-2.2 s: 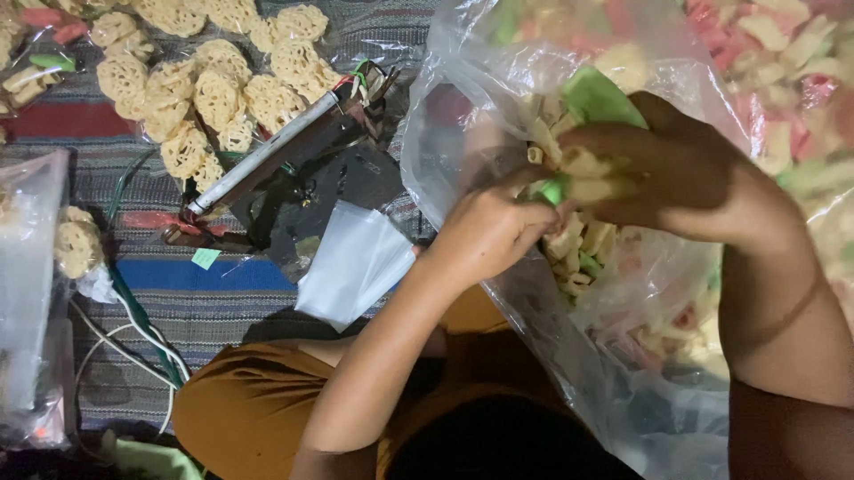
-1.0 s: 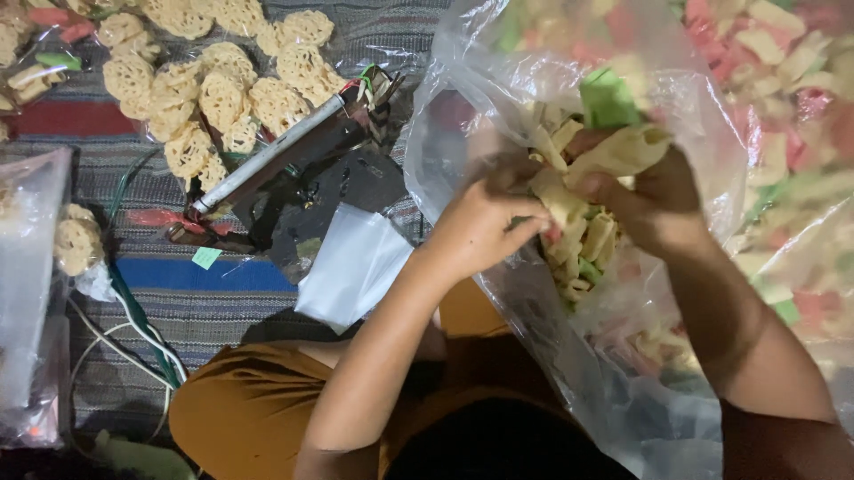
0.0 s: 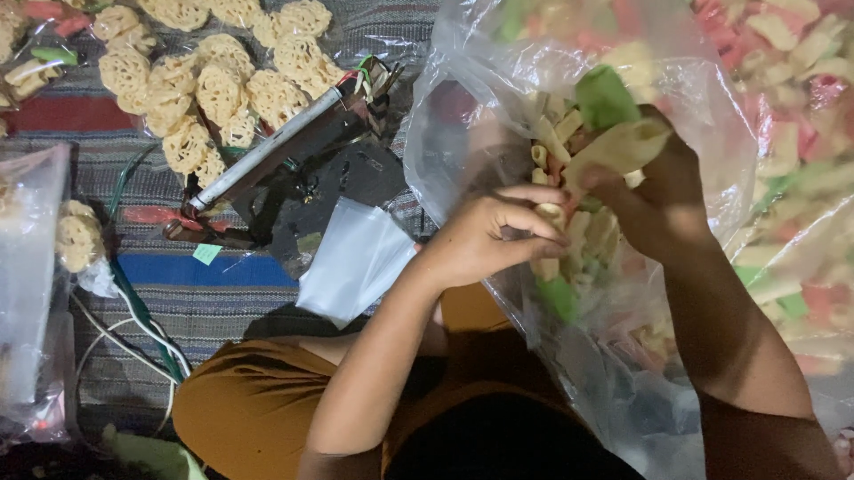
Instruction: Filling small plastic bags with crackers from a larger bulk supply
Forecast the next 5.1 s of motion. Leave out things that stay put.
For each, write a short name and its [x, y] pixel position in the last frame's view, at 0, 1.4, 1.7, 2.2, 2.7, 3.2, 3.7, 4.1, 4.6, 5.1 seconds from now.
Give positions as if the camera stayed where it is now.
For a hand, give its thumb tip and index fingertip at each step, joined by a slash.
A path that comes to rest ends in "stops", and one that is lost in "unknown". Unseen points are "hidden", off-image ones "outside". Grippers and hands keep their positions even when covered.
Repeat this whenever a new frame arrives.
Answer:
small clear plastic bag of green and cream crackers: [552, 253] [503, 227] [511, 220] [492, 218] [497, 244] [507, 247] [507, 227] [518, 229] [514, 240] [506, 237]
handful of green and cream tube crackers: [611, 129] [526, 179] [547, 173] [525, 204] [522, 223] [503, 201] [522, 176] [536, 183] [516, 215] [524, 218]
left hand: [553, 253]/[563, 240] [505, 245]/[484, 170] [507, 236]/[495, 214] [496, 237]/[477, 202] [515, 248]/[507, 201] [488, 216]/[485, 218] [485, 237]/[494, 198] [486, 241]/[496, 224] [496, 268]/[493, 225] [485, 280]/[473, 211]
right hand: [587, 174]/[598, 152] [528, 215]/[529, 199] [548, 231]/[547, 180] [575, 212]/[544, 181] [552, 212]/[517, 194] [508, 185]/[501, 148] [560, 134]/[564, 122] [576, 140]/[575, 124] [530, 198]/[520, 179] [543, 201]/[543, 177]

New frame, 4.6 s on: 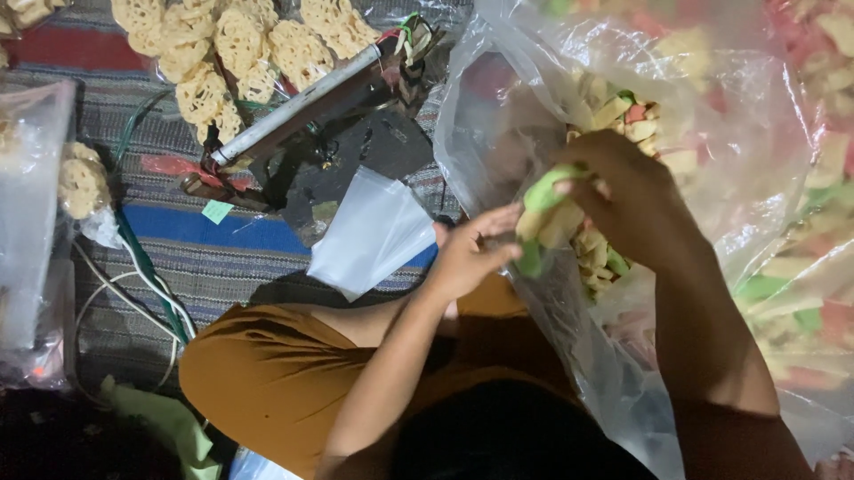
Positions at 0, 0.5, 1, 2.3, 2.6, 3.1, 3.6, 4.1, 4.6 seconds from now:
small clear plastic bag of green and cream crackers: [543, 224] [535, 220] [521, 212] [470, 384] outside outside outside [271, 357] [338, 295]
handful of green and cream tube crackers: [551, 197] [562, 201] [563, 188] [464, 377] outside outside outside [258, 354] [334, 292]
large clear bulk bag of colorful crackers: [624, 187] [624, 187] [624, 187] [624, 187] [678, 148] [713, 93] [738, 118] [693, 90] [662, 59]
left hand: [519, 252]/[520, 207] [504, 263]/[498, 191] [502, 261]/[487, 194] [492, 417]/[474, 304] outside/[209, 456] outside outside [248, 384]/[163, 304] [327, 277]/[291, 235]
right hand: [569, 181]/[561, 159] [585, 185]/[589, 159] [584, 161]/[591, 139] [475, 228]/[495, 170] [573, 115]/[581, 146] [756, 74]/[761, 69] [727, 84]/[741, 76] [656, 179]/[642, 162] [693, 153]/[694, 149]

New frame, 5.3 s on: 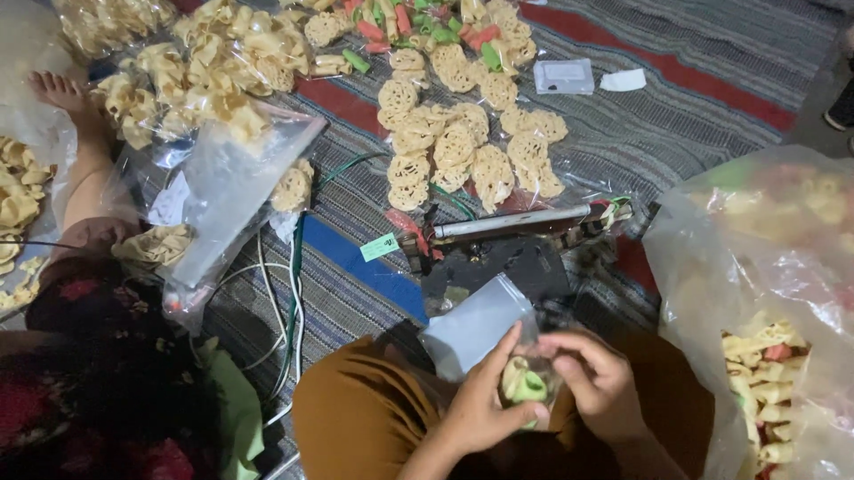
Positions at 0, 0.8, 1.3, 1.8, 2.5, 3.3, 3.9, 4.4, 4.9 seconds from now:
small clear plastic bag of green and cream crackers: [526, 381] [514, 328] [514, 338] [493, 360] [509, 343] [503, 362] [509, 324] [499, 320] [501, 315]
handful of green and cream tube crackers: [526, 383] [517, 355] [512, 342] [491, 369] [505, 338] [500, 338] [511, 312] [500, 309] [500, 300]
left hand: [548, 409]/[516, 316] [513, 331]/[512, 310] [502, 326]/[504, 316] [460, 317]/[468, 302] [487, 339]/[494, 318] [473, 313]/[475, 312] [486, 323]/[482, 321] [464, 267]/[464, 267] [462, 258]/[461, 259]
right hand: [555, 366]/[544, 344] [532, 323]/[529, 325] [545, 333]/[539, 327] [485, 351]/[509, 336] [531, 327]/[526, 324] [546, 300]/[545, 304] [531, 317]/[533, 319] [531, 255]/[530, 259] [525, 245]/[532, 255]

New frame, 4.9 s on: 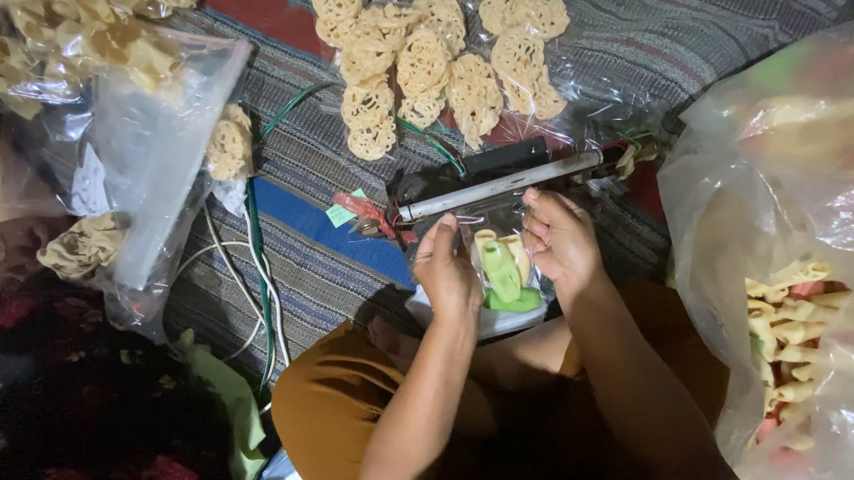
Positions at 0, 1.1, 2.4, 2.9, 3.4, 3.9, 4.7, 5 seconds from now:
small clear plastic bag of green and cream crackers: [503, 264] [503, 264] [529, 369] [434, 186] outside stops
handful of green and cream tube crackers: [502, 268] [502, 276] [529, 389] hidden hidden hidden hidden hidden
left hand: [450, 220]/[448, 221] [481, 260]/[488, 267] [370, 427]/[298, 352] [353, 325]/[323, 314] stops
right hand: [528, 194]/[537, 205] [518, 252]/[535, 227] [538, 396]/[511, 344] [534, 360]/[508, 318] [675, 330]/[658, 273] [666, 315]/[645, 268] stops

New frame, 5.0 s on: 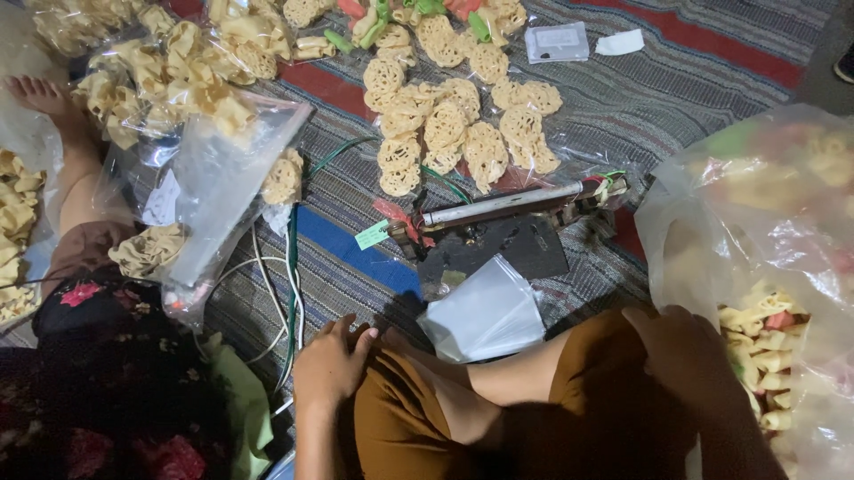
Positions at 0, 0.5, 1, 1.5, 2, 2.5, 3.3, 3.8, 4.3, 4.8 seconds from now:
left hand: [373, 330]/[350, 319] [373, 328]/[349, 319] [373, 329]/[351, 320] [373, 327]/[351, 320] [470, 337]/[460, 349] [551, 320]/[542, 338] stops
right hand: [653, 356]/[634, 309] [651, 351]/[635, 310] [653, 353]/[636, 310] [655, 358]/[637, 310] [648, 346]/[637, 312] [642, 367]/[631, 309] [622, 364]/[621, 316] stops

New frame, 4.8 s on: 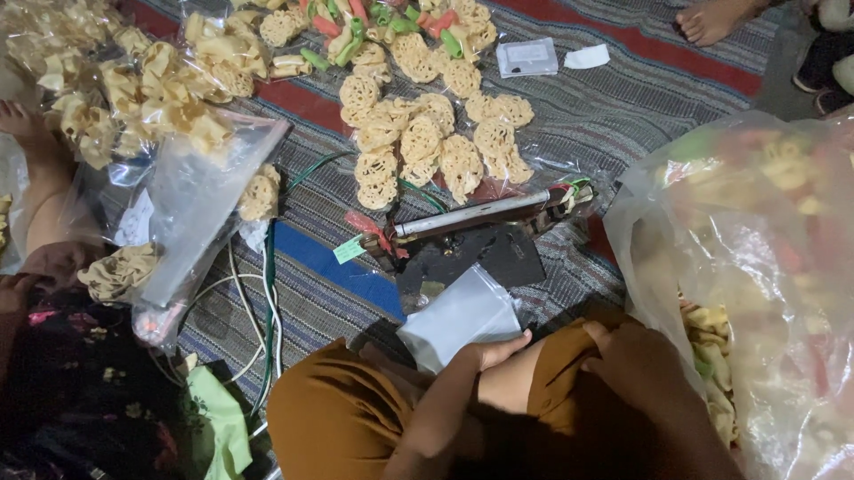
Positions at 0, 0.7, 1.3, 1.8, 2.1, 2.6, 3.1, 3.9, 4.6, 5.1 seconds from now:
small empty clear plastic bag: [462, 316] [462, 316] [462, 316] [462, 316] [462, 316] [462, 316] [462, 316] [475, 316] [574, 364] [542, 356]
left hand: [528, 332]/[518, 344] [529, 334]/[517, 346] [531, 333]/[521, 342] [532, 335]/[519, 343] [532, 334]/[523, 346] [533, 333]/[520, 343] [521, 324]/[532, 342] [458, 314]/[456, 313] [528, 372]/[552, 383] [530, 361]/[533, 361]
right hand: [590, 368]/[593, 326] [587, 368]/[591, 324] [588, 365]/[592, 322] [590, 367]/[593, 326] [590, 366]/[592, 324] [590, 364]/[594, 325] [583, 357]/[589, 320] [584, 355]/[589, 315] [575, 383]/[576, 334] [678, 329]/[715, 311]

